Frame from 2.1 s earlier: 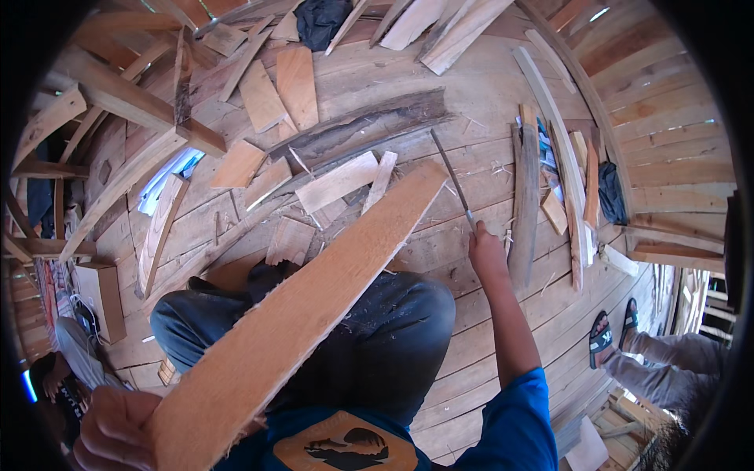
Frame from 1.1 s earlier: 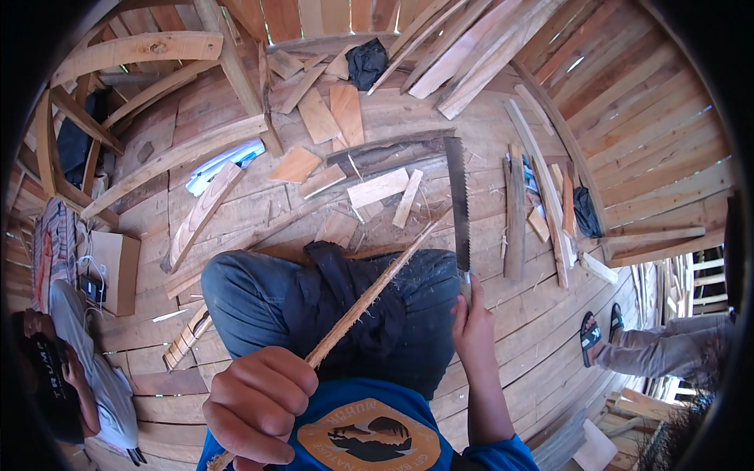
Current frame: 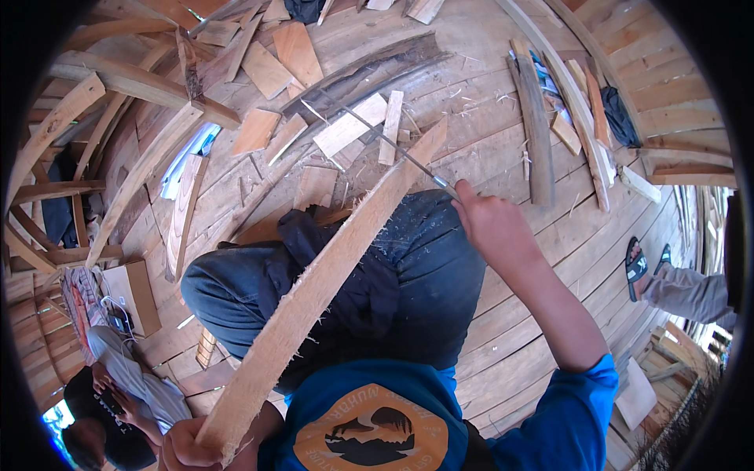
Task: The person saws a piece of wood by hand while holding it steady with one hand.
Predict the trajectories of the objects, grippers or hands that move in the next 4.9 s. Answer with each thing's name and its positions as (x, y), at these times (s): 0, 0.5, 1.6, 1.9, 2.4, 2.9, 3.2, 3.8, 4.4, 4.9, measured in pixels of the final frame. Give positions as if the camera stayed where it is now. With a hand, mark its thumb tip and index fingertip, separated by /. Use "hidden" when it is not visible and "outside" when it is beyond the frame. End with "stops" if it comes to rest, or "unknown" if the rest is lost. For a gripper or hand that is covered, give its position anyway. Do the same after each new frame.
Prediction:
long tapered wooden plank: (318, 286) (343, 293) (337, 273) (343, 274) (339, 274) (328, 279) (330, 281) (332, 273) (322, 274) (310, 277)
long-handled hand saw: (412, 161) (436, 179) (415, 163) (417, 163) (415, 158) (401, 150) (415, 154) (418, 148) (410, 150) (374, 177)
right hand: (459, 204)/(465, 198) (471, 210)/(474, 200) (480, 205)/(471, 191) (482, 194)/(471, 178) (478, 193)/(465, 177) (449, 204)/(445, 188) (473, 195)/(460, 179) (457, 199)/(455, 188) (474, 187)/(466, 172) (460, 195)/(449, 182)

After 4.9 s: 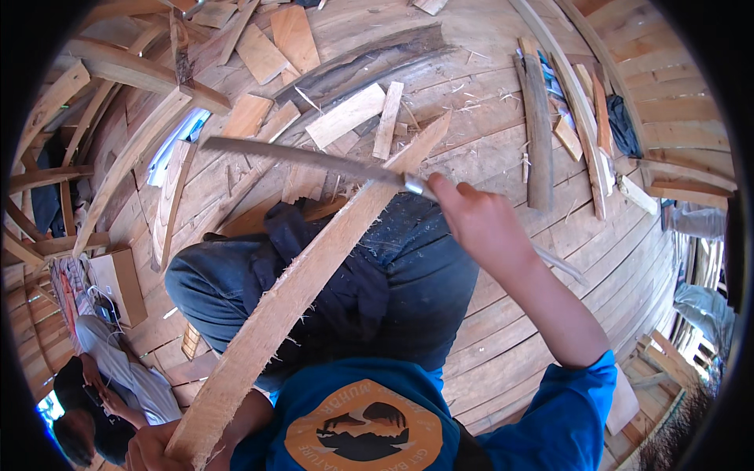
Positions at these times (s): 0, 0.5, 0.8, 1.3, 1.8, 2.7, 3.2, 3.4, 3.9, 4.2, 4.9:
long tapered wooden plank: (300, 283) (298, 283) (294, 288) (296, 286) (301, 279) (300, 293) (307, 297) (316, 300) (305, 295) (297, 296) (264, 323)
long-handled hand saw: (371, 173) (425, 127) (358, 180) (425, 126) (430, 137) (421, 142) (402, 197) (446, 154) (434, 142) (409, 174) (441, 134)
right hand: (461, 198)/(450, 184) (459, 192)/(454, 176) (454, 198)/(444, 183) (461, 199)/(456, 188) (495, 180)/(484, 163) (491, 188)/(481, 170) (448, 218)/(446, 203) (508, 193)/(503, 182) (463, 218)/(460, 210) (456, 211)/(462, 200) (467, 195)/(476, 208)

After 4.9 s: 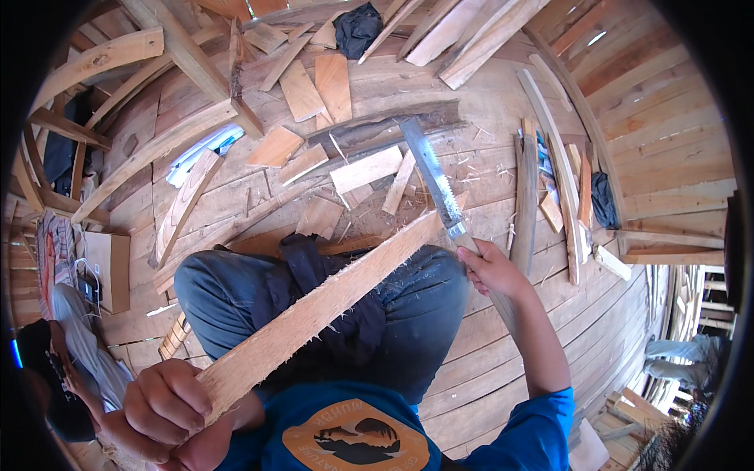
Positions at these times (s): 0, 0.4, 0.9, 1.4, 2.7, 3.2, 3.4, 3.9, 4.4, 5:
long tapered wooden plank: (309, 318) (303, 319) (176, 318) (186, 283) (278, 395) (295, 413) (304, 416) (309, 414) (314, 420) (315, 421)
long-handled hand saw: (443, 198) (493, 216) (427, 219) (431, 216) (374, 329) (369, 343) (349, 356) (366, 342) (367, 345) (383, 335)
left hand: outside/(156, 448) outside/(166, 455) (115, 353)/(117, 265) (135, 293)/(128, 247) (216, 438)/(219, 433) (237, 454)/(237, 451) (240, 456)/(237, 453) outside/(243, 463) outside/(249, 467) outside/(247, 464)
right hand: (458, 251)/(464, 263) (480, 268)/(470, 281) (429, 273)/(424, 283) (432, 267)/(428, 275) (406, 378)/(420, 368) (410, 382)/(425, 371) (409, 390)/(423, 380) (422, 390)/(437, 381) (432, 384)/(442, 368) (447, 376)/(458, 366)

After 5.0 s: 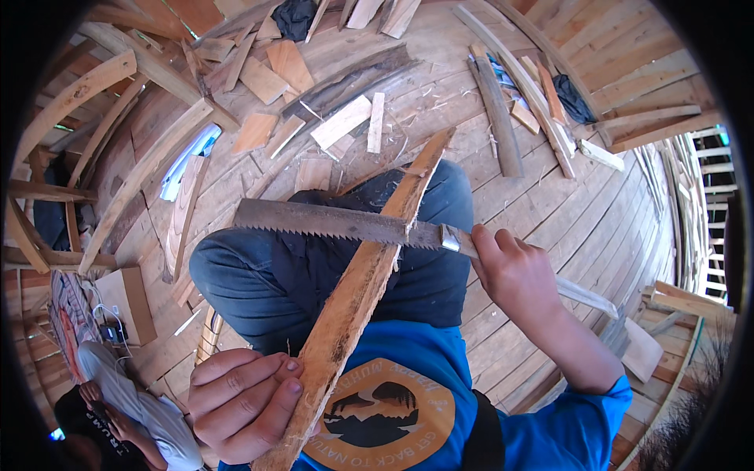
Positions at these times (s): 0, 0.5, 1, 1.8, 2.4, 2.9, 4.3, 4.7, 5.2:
long tapered wooden plank: (353, 301) (348, 302) (347, 289) (348, 279) (351, 258) (352, 247) (354, 234) (354, 230) hidden
long-handled hand saw: (401, 232) (403, 228) (401, 220) (413, 206) (415, 174) (428, 169) (416, 171) (499, 133) (417, 189)
left hand: (329, 424)/(289, 382) (327, 405)/(293, 376) (325, 424)/(281, 374) (305, 440)/(263, 385) (314, 412)/(269, 344) (301, 412)/(258, 345) (274, 417)/(240, 347) (221, 428)/(210, 368) unknown
right hand: (475, 256)/(481, 238) (465, 255)/(473, 251) (458, 244)/(491, 249) (455, 227)/(488, 247) (459, 198)/(496, 204) (461, 190)/(493, 209) (460, 183)/(491, 207) (508, 155)/(526, 187) (461, 190)/(490, 216)

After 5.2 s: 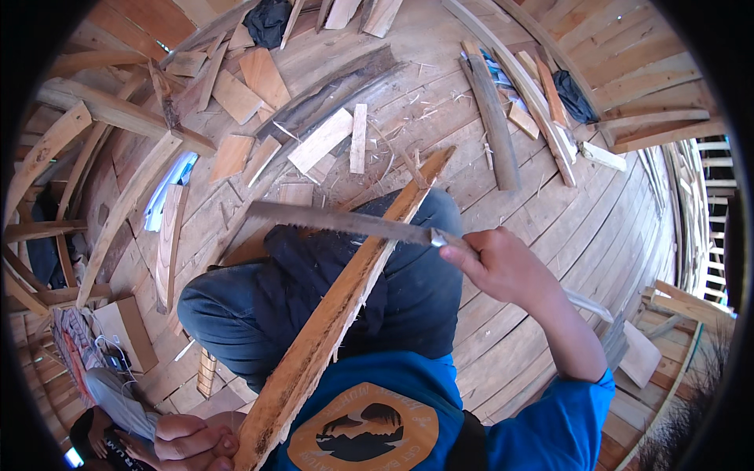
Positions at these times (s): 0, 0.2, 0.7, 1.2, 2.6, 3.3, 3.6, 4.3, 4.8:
long tapered wooden plank: hidden hidden hidden (318, 311) (331, 307) (312, 299) (315, 294) (305, 296) (297, 287)
long-handled hand saw: (398, 232) (409, 206) (420, 198) (406, 205) (432, 184) (429, 165) (434, 173) (417, 167) (411, 162)
right hand: (447, 236)/(481, 255) (444, 234)/(479, 254) (452, 220)/(485, 240) (445, 219)/(483, 236) (451, 205)/(486, 230) (461, 188)/(491, 203) (460, 194)/(487, 217) (447, 187)/(474, 210) (440, 184)/(470, 192)

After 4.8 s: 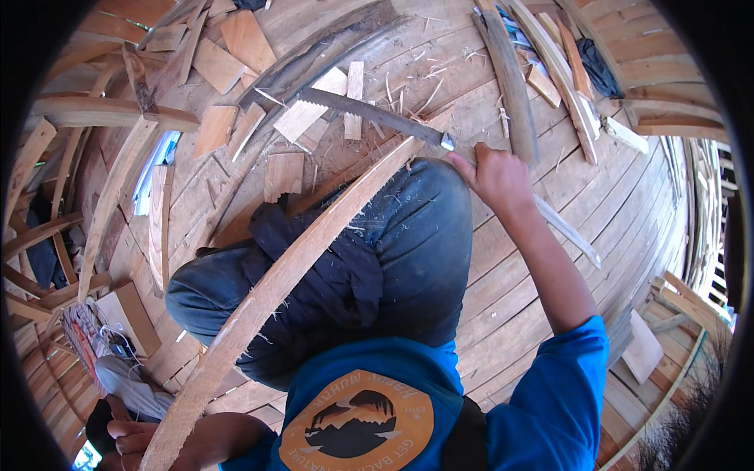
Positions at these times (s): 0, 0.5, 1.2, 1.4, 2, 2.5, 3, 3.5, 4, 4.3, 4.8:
long tapered wooden plank: (280, 283) (286, 279) (290, 285) (285, 287) (277, 280) (263, 276) (268, 271) (264, 272) (270, 268) (249, 234) (186, 177)
long-handled hand saw: (416, 130) (403, 149) (447, 123) (421, 145) (420, 140) (427, 130) (423, 129) (385, 144) (395, 139) (396, 151) (443, 134)
left hand: outside/(138, 444) outside/(143, 442) outside/(156, 463) outside/(147, 468) outside outside/(108, 444) outside/(99, 448) outside/(99, 457) outside/(98, 433) (89, 401)/(81, 377) (73, 263)/(80, 258)
right hand: (450, 157)/(484, 167) (445, 170)/(477, 194) (481, 156)/(506, 188) (466, 168)/(491, 199) (461, 167)/(486, 192) (461, 152)/(495, 166) (453, 156)/(483, 183) (438, 154)/(474, 181) (431, 163)/(459, 189) (435, 178)/(457, 191) (443, 185)/(458, 189)

